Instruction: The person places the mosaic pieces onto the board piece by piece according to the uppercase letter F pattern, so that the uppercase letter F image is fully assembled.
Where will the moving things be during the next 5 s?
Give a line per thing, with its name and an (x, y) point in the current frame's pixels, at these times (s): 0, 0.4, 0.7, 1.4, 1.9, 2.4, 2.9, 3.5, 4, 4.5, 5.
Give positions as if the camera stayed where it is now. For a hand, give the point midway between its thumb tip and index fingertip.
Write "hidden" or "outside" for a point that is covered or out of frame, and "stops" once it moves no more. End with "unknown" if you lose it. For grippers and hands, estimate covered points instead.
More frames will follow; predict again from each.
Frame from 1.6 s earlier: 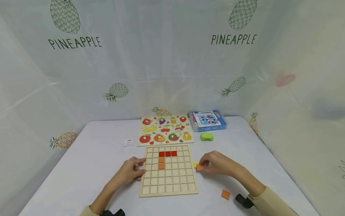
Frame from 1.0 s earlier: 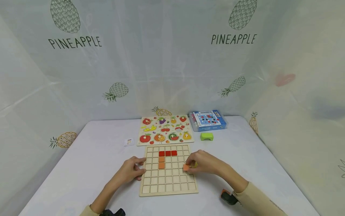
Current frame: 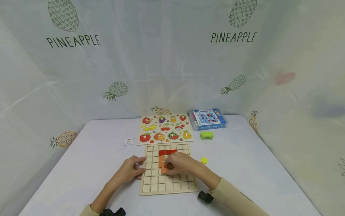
orange square mosaic tile: (225, 191) (225, 191) (225, 191) (225, 191) (225, 191) (225, 191) (227, 194) (221, 179) (221, 178) (218, 174) (208, 171)
right hand: (165, 173) (163, 174) (163, 174) (163, 174) (182, 167) (207, 175) (222, 190) (221, 184) (223, 182) (220, 178) (210, 175)

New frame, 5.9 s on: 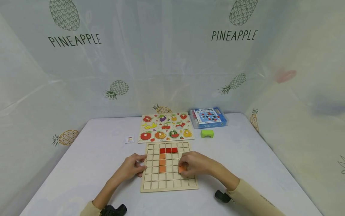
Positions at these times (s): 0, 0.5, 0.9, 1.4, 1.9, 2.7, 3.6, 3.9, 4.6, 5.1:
orange square mosaic tile: (182, 169) (167, 175) (163, 176) stops
yellow square mosaic tile: (197, 161) (197, 161) (197, 161) (197, 161) (197, 161) (197, 161) (197, 161) (197, 160) (182, 161) (173, 162)
right hand: (181, 174) (166, 178) (162, 180) (161, 180) (171, 172) (199, 164) (199, 164) (199, 163) (184, 164) (173, 164)

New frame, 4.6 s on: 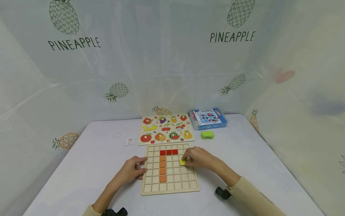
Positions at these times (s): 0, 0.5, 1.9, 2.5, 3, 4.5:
yellow square mosaic tile: (183, 163) (173, 164) (170, 164) stops
yellow square mosaic tile: (205, 159) (205, 159) (205, 159) (205, 160) (205, 160) (196, 159)
right hand: (184, 165) (174, 166) (172, 165) (198, 161) (208, 163) (198, 162)

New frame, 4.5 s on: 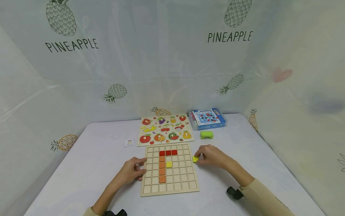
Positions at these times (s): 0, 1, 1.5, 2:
yellow square mosaic tile: (195, 160) (178, 164) stops
right hand: (197, 162) (179, 166) stops

